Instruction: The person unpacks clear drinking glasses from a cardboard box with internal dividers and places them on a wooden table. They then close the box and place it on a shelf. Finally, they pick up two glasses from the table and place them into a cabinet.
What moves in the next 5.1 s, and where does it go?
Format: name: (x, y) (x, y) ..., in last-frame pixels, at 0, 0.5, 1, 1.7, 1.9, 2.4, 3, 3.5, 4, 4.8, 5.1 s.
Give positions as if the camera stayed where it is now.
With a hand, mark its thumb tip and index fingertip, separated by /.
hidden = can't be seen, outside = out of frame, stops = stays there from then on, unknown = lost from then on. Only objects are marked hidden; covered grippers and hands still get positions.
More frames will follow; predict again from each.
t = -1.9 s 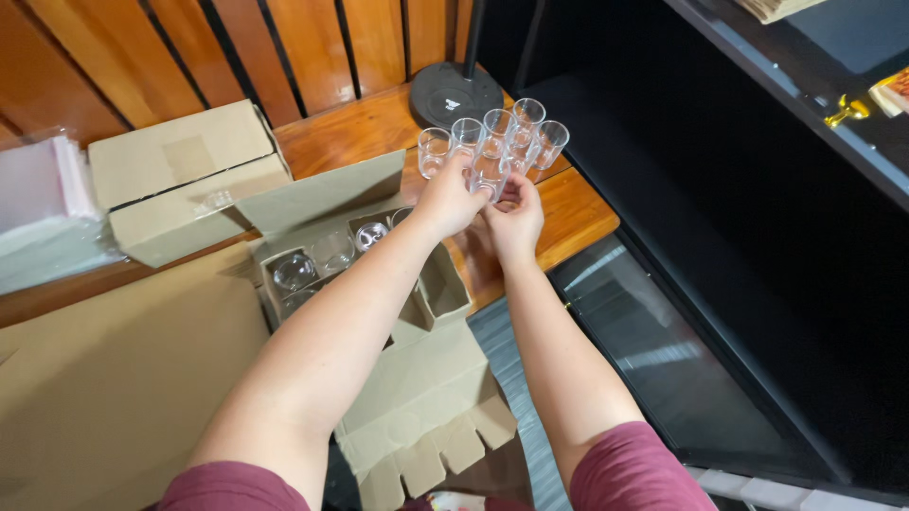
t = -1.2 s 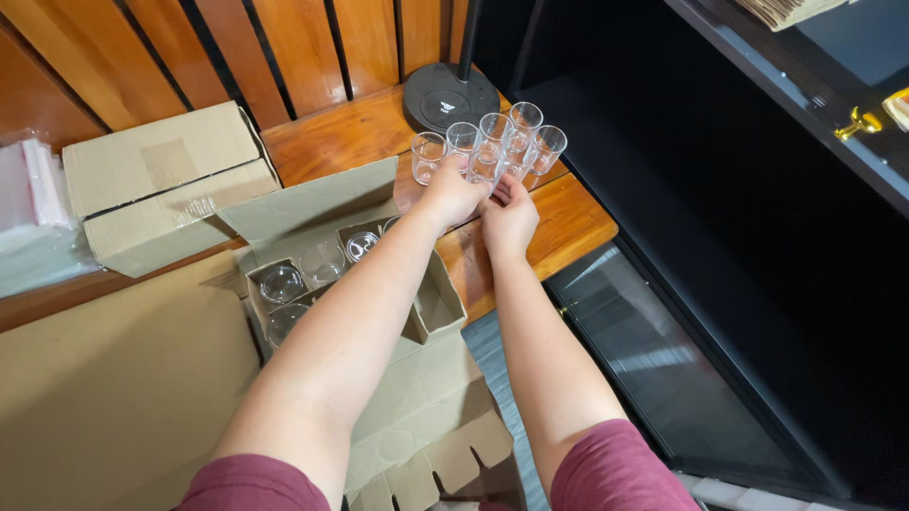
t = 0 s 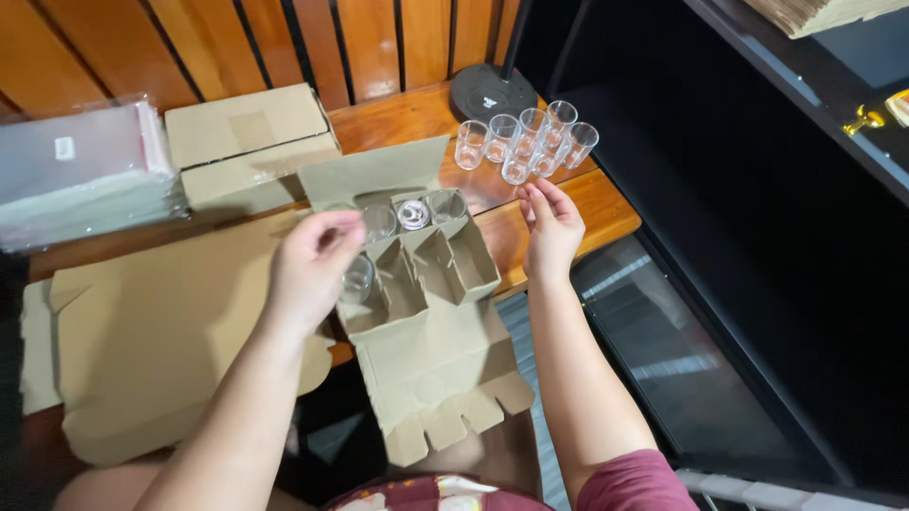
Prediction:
clear drinking glass: (355, 278) (355, 278) (346, 280) (351, 277) (350, 276) (348, 277) (347, 277) (345, 277) (395, 231) (505, 166) (495, 159)
left hand: (360, 233)/(355, 213) (330, 288)/(320, 264) (337, 294)/(324, 265) (341, 298)/(327, 264) (342, 298)/(328, 265) (338, 300)/(325, 266) (337, 298)/(325, 266) (338, 298)/(325, 261) (386, 263)/(371, 211) (499, 188)/(485, 159) (498, 182)/(479, 160)
right hand: (532, 190)/(540, 180) (394, 263)/(401, 237) (353, 303)/(363, 257) (358, 301)/(365, 257) (359, 301)/(366, 257) (358, 301)/(366, 257) (356, 301)/(367, 259) (347, 300)/(365, 260) (394, 261)/(415, 211) (496, 185)/(528, 166) (493, 180)/(515, 167)

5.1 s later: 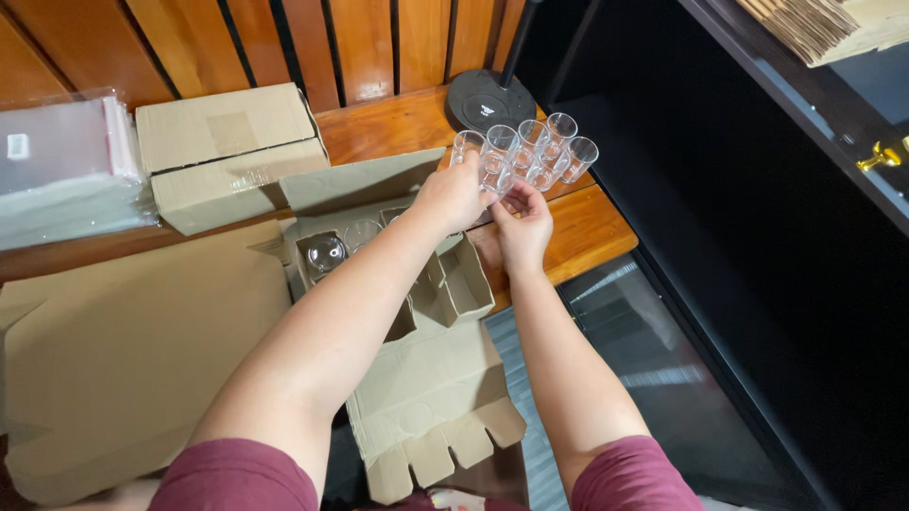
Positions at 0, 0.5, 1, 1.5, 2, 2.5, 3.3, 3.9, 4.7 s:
left hand: (494, 199)/(474, 174) (489, 198)/(470, 176) (486, 198)/(467, 175) (469, 214)/(465, 191) (424, 231)/(421, 206) (426, 233)/(423, 210) stops
right hand: (488, 194)/(511, 180) (485, 197)/(507, 181) (485, 200)/(506, 184) (494, 209)/(506, 196) (453, 220)/(448, 203) (455, 220)/(446, 203) (455, 219)/(447, 202) (455, 220)/(449, 203) (432, 239)/(449, 212)

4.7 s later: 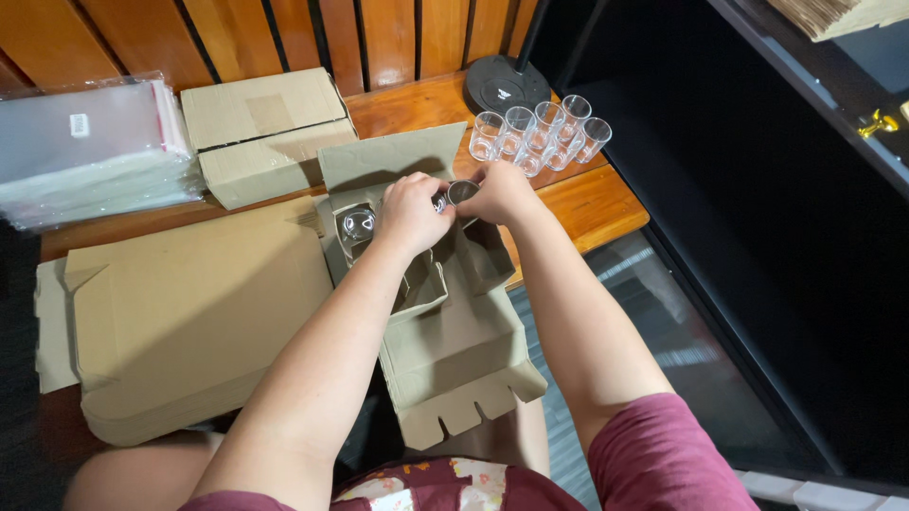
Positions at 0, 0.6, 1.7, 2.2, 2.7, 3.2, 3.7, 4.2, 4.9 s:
clear drinking glass: (462, 193) (466, 190) (545, 181) (601, 194) (606, 176) (609, 166) stops
left hand: (449, 210)/(446, 191) (453, 212)/(450, 179) (538, 205)/(534, 160) (592, 214)/(585, 180) (603, 190)/(588, 168) (621, 183)/(600, 161) (616, 193)/(591, 171) (463, 180)/(464, 163) (417, 209)/(416, 190)
right hand: (456, 213)/(471, 189) (453, 207)/(471, 177) (527, 205)/(562, 165) (583, 213)/(616, 186) (592, 186)/(623, 170) (593, 177)/(624, 159) (608, 190)/(641, 163) (611, 190)/(633, 179) (443, 210)/(442, 194)

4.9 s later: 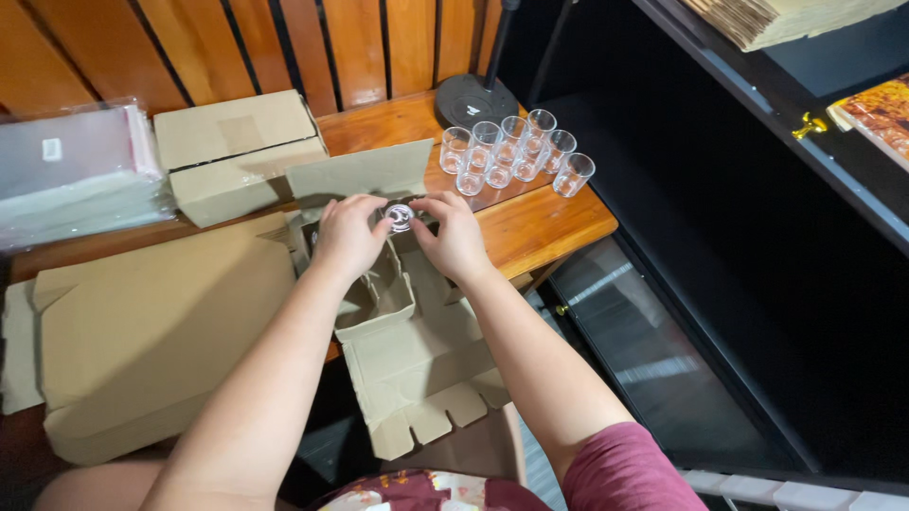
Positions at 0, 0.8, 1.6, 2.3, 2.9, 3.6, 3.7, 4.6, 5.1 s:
clear drinking glass: (399, 217) (403, 215) (404, 215) (404, 215) (404, 214) (408, 210) (407, 206) (490, 189) (534, 201)
left hand: (389, 222)/(388, 203) (395, 226)/(390, 209) (394, 225)/(391, 208) (393, 226)/(389, 208) (394, 226)/(390, 209) (394, 223)/(394, 203) (393, 221)/(394, 197) (490, 204)/(484, 210) (537, 222)/(521, 196)
right hand: (411, 221)/(410, 206) (397, 229)/(410, 203) (398, 228)/(409, 203) (399, 229)/(408, 202) (398, 228)/(409, 202) (396, 226)/(414, 203) (397, 220)/(414, 199) (486, 215)/(519, 179) (524, 218)/(556, 200)

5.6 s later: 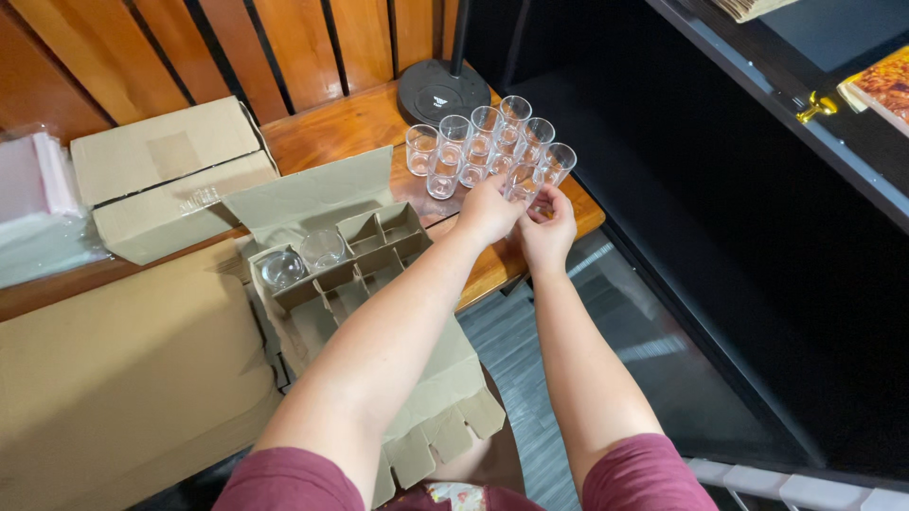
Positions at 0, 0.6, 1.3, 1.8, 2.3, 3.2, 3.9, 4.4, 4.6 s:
cardboard box with dividers: (357, 291) (357, 291) (357, 291) (357, 291) (357, 291) (350, 280) (349, 277) stops
left hand: (529, 205)/(519, 181) (540, 201)/(516, 175) (513, 230)/(500, 205) (292, 407)/(293, 385) (336, 466)/(334, 444) (276, 370)/(255, 344) (294, 342)/(291, 339) (296, 324)/(293, 324) (301, 324)/(294, 324)
right hand: (515, 202)/(538, 185) (517, 191)/(539, 177) (543, 204)/(554, 187) (528, 334)/(527, 331) (491, 406)/(502, 363) (432, 293)/(434, 261) (423, 275)/(423, 263) (411, 263)/(419, 261) (410, 264)/(419, 258)

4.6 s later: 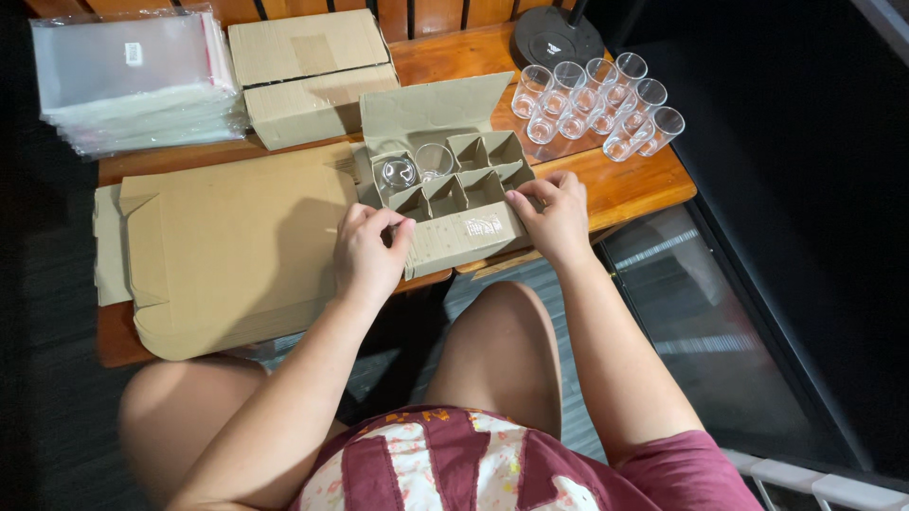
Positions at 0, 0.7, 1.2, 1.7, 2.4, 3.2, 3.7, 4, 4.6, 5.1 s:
clear drinking glass: (433, 162) (433, 162) (432, 156) (434, 157) (431, 149) (522, 125) (600, 148) (605, 149) (603, 136) (604, 136)
left hand: (408, 227)/(402, 227) (407, 198)/(394, 184) (425, 168)/(423, 140) (427, 180)/(423, 147) (430, 174)/(424, 140) (521, 148)/(501, 102) (596, 169)/(588, 133) (601, 166)/(591, 136) (606, 160)/(593, 142) (604, 160)/(591, 147)
right hand: (512, 195)/(519, 191) (506, 175)/(513, 159) (457, 149)/(440, 135) (459, 168)/(437, 142) (446, 170)/(438, 131) (511, 163)/(538, 102) (580, 166)/(625, 134) (594, 162)/(634, 141) (592, 159)/(622, 141) (599, 155)/(624, 145)

